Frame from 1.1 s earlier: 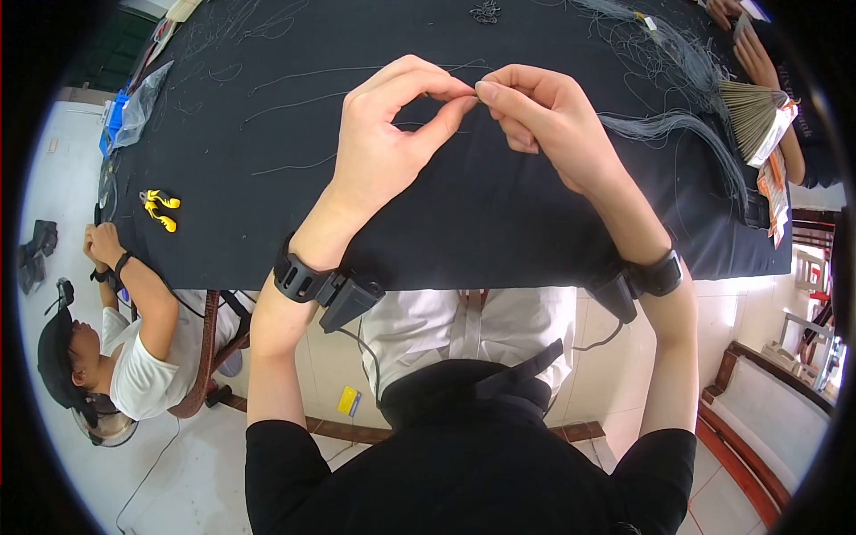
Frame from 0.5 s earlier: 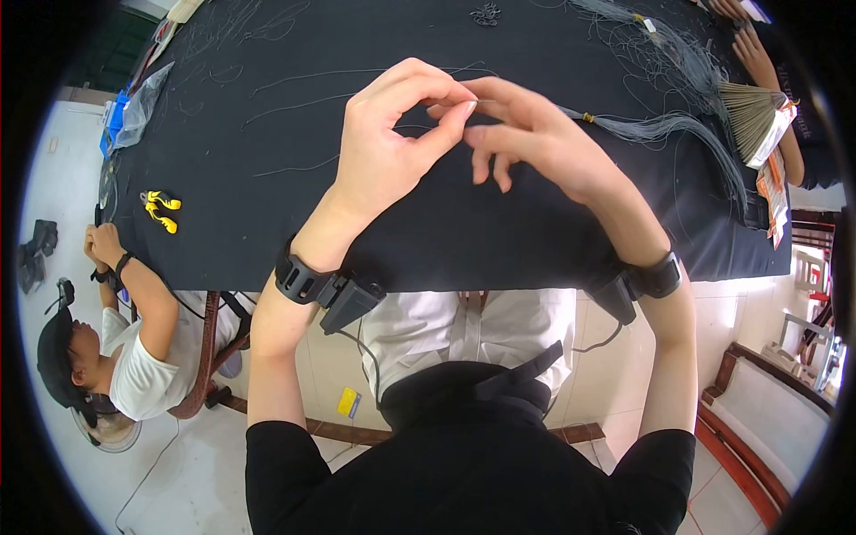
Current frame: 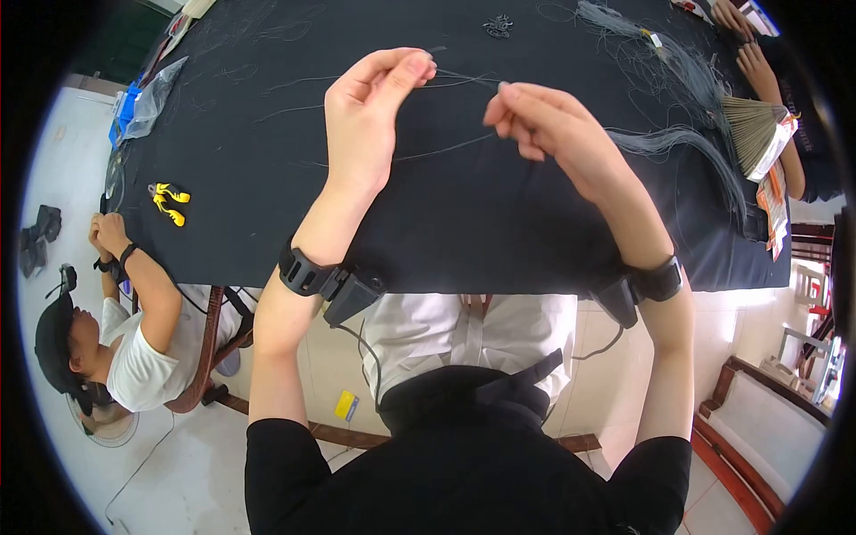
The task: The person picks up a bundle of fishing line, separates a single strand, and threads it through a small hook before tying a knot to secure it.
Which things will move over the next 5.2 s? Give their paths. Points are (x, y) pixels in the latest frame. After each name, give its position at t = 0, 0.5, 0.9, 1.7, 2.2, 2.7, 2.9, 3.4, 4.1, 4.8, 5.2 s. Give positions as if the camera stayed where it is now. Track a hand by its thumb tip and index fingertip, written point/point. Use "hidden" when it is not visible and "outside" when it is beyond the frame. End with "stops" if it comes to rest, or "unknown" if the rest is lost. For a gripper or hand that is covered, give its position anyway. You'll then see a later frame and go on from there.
single strand of gray fishing line: (481, 83) (483, 86) (495, 124) (487, 159) (502, 116) (519, 102) (514, 105) (492, 95) (492, 116) stops
small dark metal hook: hidden hidden hidden (483, 109) (463, 93) (454, 98) (447, 98) (482, 109) (481, 117) stops
left hand: (417, 63)/(430, 58) (406, 56)/(422, 56) (445, 87)/(449, 84) (466, 109)/(469, 106) (451, 96)/(452, 93) (444, 97)/(443, 97) (439, 97)/(438, 96) (467, 106)/(470, 97) (464, 115)/(471, 106) stops
right hand: (509, 91)/(489, 122) (569, 54)/(560, 78) (564, 57)/(540, 68) (497, 108)/(488, 114) (571, 66)/(562, 49) (619, 63)/(625, 51) (618, 61)/(623, 49) (528, 98)/(512, 83) (525, 111)/(507, 101) (502, 117)/(495, 125) (504, 120)/(503, 129)

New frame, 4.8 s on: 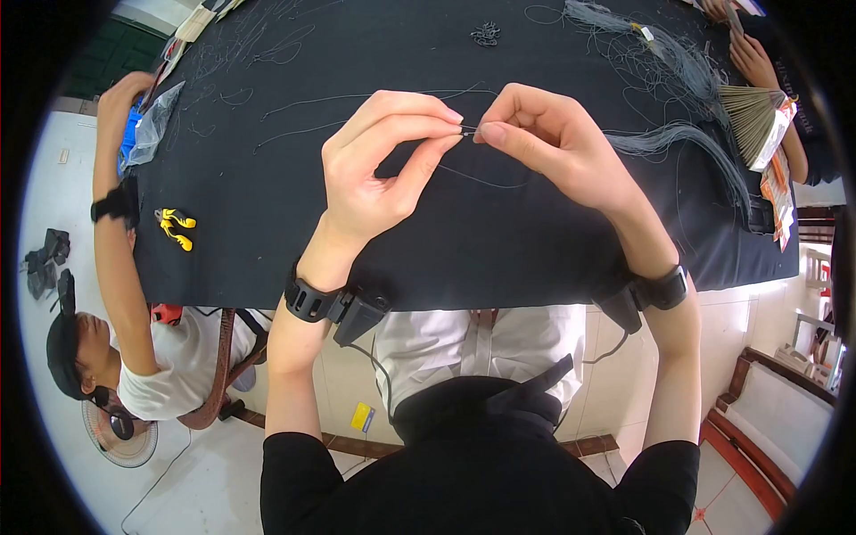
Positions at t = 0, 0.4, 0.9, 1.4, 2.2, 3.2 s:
single strand of gray fishing line: (472, 131) (472, 134) (474, 135) (467, 125) (492, 150) (490, 169)
small dark metal hook: (464, 135) (464, 138) (467, 139) (455, 118) (482, 152) (486, 150)
left hand: (449, 135)/(451, 125) (446, 139)/(450, 128) (450, 139)/(455, 129) (443, 124)/(447, 116) (464, 152)/(470, 145) (467, 149)/(474, 144)

